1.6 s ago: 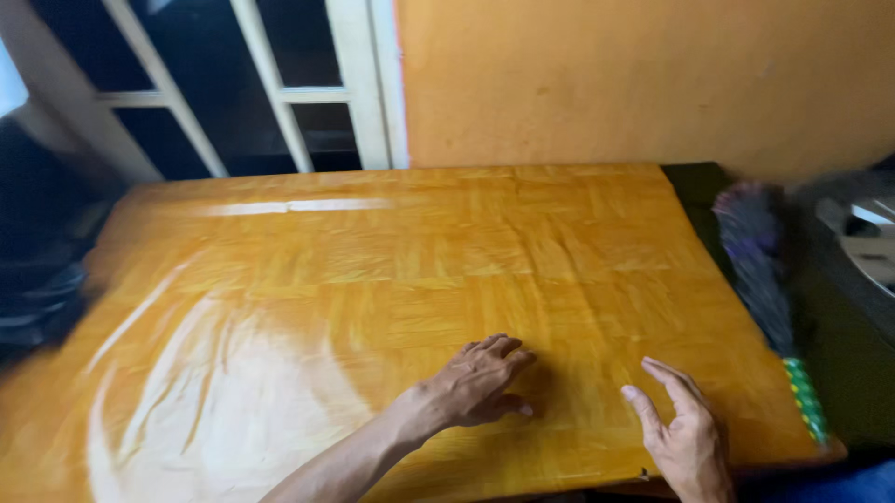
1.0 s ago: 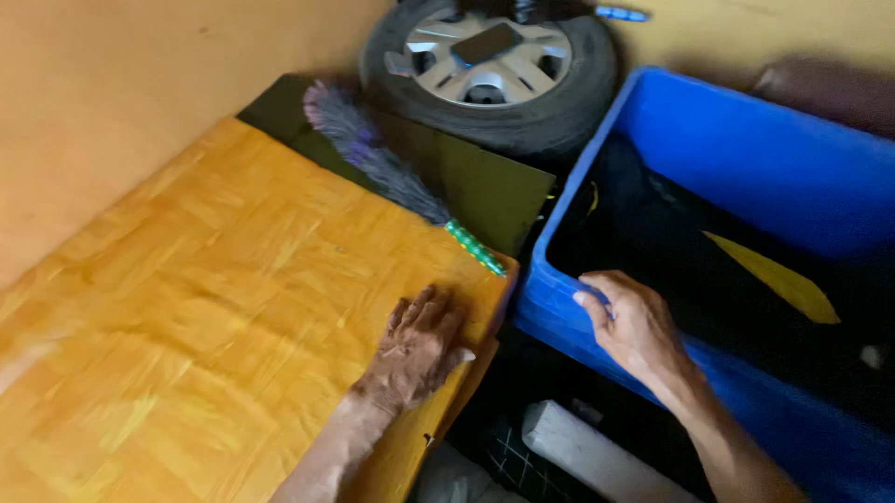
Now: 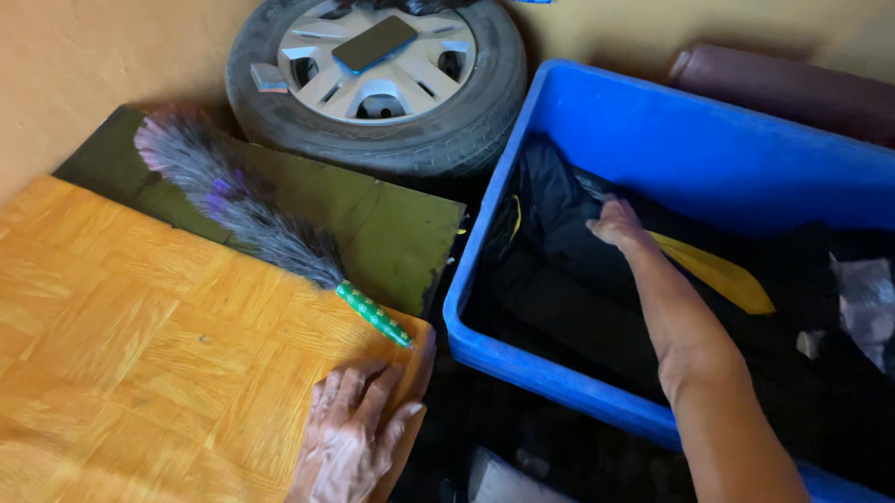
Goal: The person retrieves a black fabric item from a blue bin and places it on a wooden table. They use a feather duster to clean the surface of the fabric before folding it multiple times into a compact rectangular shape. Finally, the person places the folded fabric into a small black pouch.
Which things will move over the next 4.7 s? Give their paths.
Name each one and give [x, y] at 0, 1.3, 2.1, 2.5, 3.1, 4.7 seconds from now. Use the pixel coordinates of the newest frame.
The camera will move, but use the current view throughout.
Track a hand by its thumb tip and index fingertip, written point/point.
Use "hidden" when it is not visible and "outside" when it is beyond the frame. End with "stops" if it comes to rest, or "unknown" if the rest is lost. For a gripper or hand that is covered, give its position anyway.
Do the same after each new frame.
black fabric rain pants: [608, 231] [603, 243] [620, 228] [635, 229] outside outside
purple feather duster with green handle: [263, 228] [263, 228] [263, 228] [263, 228] [263, 228] [244, 234]
left hand: [416, 405]/[398, 367] [413, 403]/[395, 368] [413, 404]/[394, 360] [485, 440]/[394, 296] outside outside
right hand: [587, 221]/[603, 200] [590, 248]/[590, 239] [625, 229]/[624, 213] [603, 207]/[586, 196] outside [247, 349]/[229, 338]

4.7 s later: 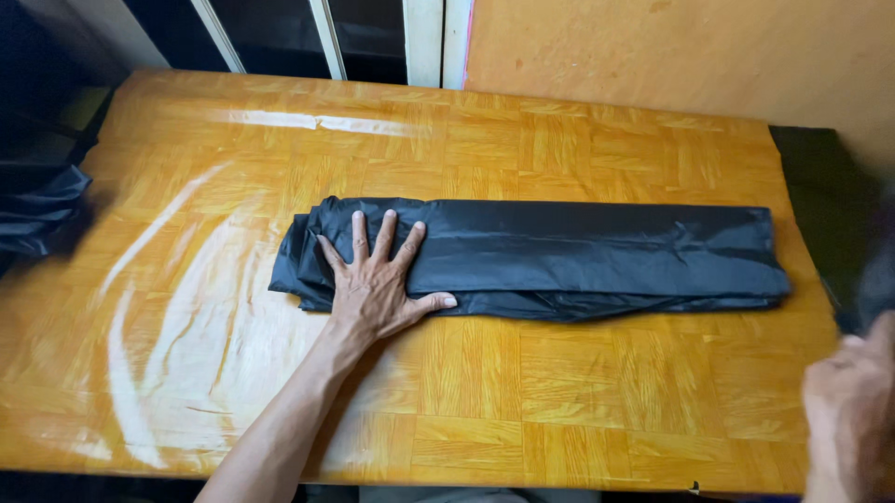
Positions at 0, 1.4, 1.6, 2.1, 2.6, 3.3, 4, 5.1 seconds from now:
black fabric rain pants: [531, 258] [531, 258] [531, 258] [531, 258] [553, 276] [544, 342] [544, 355] [547, 305]
purple feather duster with green handle: [878, 286] [680, 274] [852, 330] [871, 326] [724, 259] [863, 312] [844, 337] [558, 287]
left hand: [453, 303]/[422, 222] [472, 296]/[445, 219] [475, 303]/[446, 221] [465, 335]/[447, 239] [403, 296]/[440, 270] [431, 351]/[429, 349] [459, 398]/[469, 361] [514, 303]/[486, 236]
right hand: [861, 350]/[863, 333] [714, 380]/[699, 314] [850, 406]/[864, 362] [863, 395]/outside [718, 349]/[755, 315] [795, 417]/[835, 404] [771, 444]/[801, 438] [651, 420]/[620, 344]

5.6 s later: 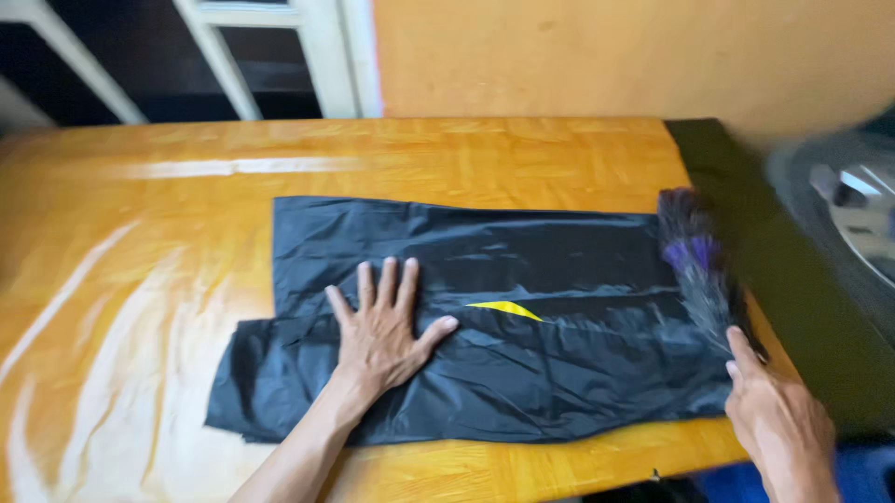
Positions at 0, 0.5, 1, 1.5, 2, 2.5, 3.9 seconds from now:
black fabric rain pants: [482, 321] [482, 321] [482, 321] [482, 321] [485, 323] [477, 319] [508, 312]
purple feather duster with green handle: [705, 286] [416, 253] [678, 273] [769, 306] [722, 302] [727, 312] [759, 283]
left hand: [454, 320]/[412, 261] [446, 321]/[387, 248] [452, 319]/[401, 260] [485, 360]/[487, 309] [485, 265]/[485, 261] [474, 259]/[472, 248] [485, 303]/[498, 293]
right hand: [735, 375]/[732, 332] [476, 304]/[446, 273] [735, 355]/[721, 325] [793, 411]/[803, 378] [743, 426]/[765, 390] [758, 404]/[756, 351] [765, 391]/[781, 374]

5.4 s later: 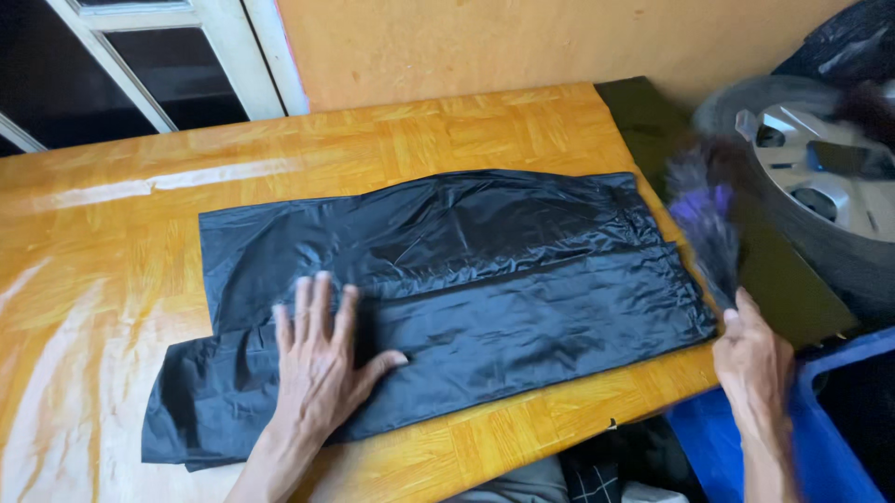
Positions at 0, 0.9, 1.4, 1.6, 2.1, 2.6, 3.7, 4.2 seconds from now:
black fabric rain pants: [434, 300] [434, 295] [431, 295] [431, 295] [428, 287] [413, 287] stops
purple feather duster with green handle: [712, 240] [743, 208] [448, 290] [612, 255] [375, 281] [442, 275] [595, 265] [704, 224]
left hand: [403, 359]/[350, 288] [356, 199]/[363, 159] [381, 309]/[353, 265] [384, 307]/[354, 263] [200, 270]/[179, 248] [245, 282]/[218, 255] [260, 323]/[168, 284] [213, 325]/[53, 283]
right hand: [732, 319]/[736, 292] [723, 327]/[734, 306] [543, 368]/[501, 318] [644, 360]/[640, 300] [476, 357]/[434, 310] [527, 361]/[490, 311] [639, 374]/[632, 313] [742, 287]/[736, 267]

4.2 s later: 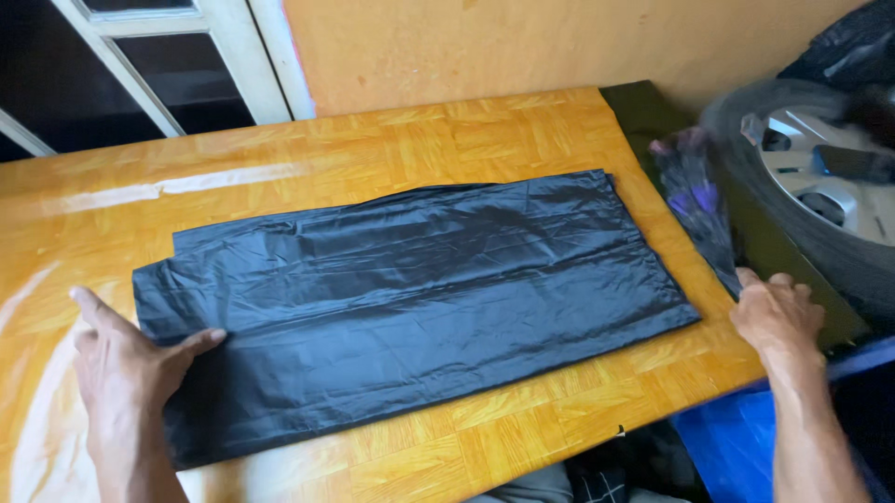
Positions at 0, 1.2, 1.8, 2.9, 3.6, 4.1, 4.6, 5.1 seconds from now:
black fabric rain pants: [413, 305] [408, 275] [415, 307] [405, 294] stops
left hand: [221, 332]/[64, 290] [310, 217]/[312, 201] [327, 381]/[327, 339] [395, 335]/[381, 293] [264, 317]/[193, 283] [356, 252]/[333, 215] [317, 216]/[292, 219] [306, 219]/[276, 229]
right hand: [749, 294]/[742, 274] [493, 188]/[489, 174] [549, 311]/[533, 308] [413, 323]/[383, 272] [524, 258]/[546, 227] [450, 223]/[467, 192] [524, 206]/[545, 184] [517, 209]/[545, 184]

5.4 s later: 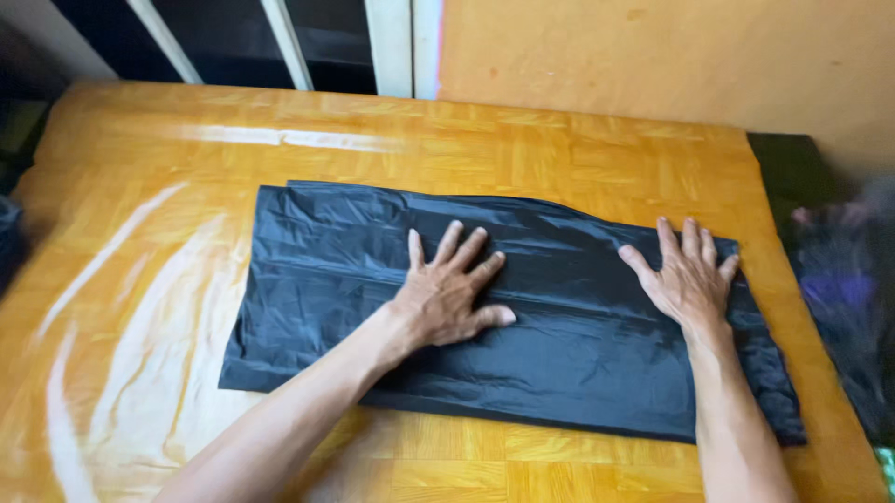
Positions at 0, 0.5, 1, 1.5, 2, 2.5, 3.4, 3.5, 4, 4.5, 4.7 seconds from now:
left hand: [513, 315]/[504, 256] [451, 259]/[422, 200] [455, 263]/[425, 204] [457, 261]/[427, 203] [454, 261]/[427, 201] [458, 260]/[429, 202] [460, 262]/[430, 202] [460, 263]/[431, 204] [460, 261]/[429, 202] [612, 411]/[586, 325] [536, 374]/[505, 302]
right hand: [623, 250]/[663, 221] [628, 251]/[665, 220] [453, 257]/[471, 215] [629, 248]/[661, 231] [444, 322]/[475, 254] [684, 343]/[725, 308] [747, 373]/[751, 340] [743, 343]/[758, 316] [536, 251]/[560, 213] stops

